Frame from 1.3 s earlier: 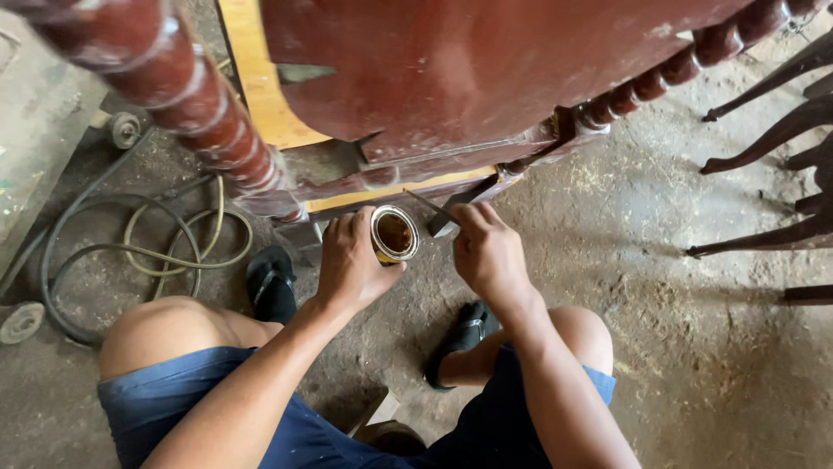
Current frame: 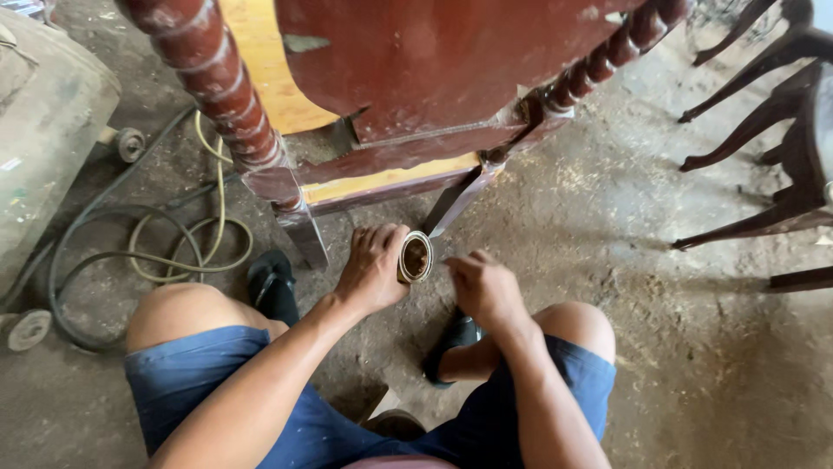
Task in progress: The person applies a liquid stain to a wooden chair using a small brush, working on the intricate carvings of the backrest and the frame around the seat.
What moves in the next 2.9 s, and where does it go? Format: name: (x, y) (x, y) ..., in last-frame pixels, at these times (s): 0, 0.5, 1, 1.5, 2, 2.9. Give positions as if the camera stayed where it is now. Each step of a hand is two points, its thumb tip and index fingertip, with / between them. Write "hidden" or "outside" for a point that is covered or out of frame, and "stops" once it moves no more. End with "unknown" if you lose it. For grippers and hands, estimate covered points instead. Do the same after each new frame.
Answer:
small open tin of brown stain: (413, 257) (409, 256) (412, 255) (410, 255) (405, 233) (392, 216)
small flat applicator tool: (446, 262) (444, 258) (418, 253) (417, 254) (441, 235) (476, 160)
left hand: (403, 278)/(404, 232) (401, 279)/(404, 222) (398, 274)/(419, 225) (398, 271)/(415, 223) (408, 260)/(400, 200) (403, 248)/(386, 183)
right hand: (455, 274)/(444, 267) (464, 269)/(451, 255) (426, 273)/(421, 262) (425, 275)/(415, 264) (470, 252)/(467, 233) (474, 178)/(473, 169)

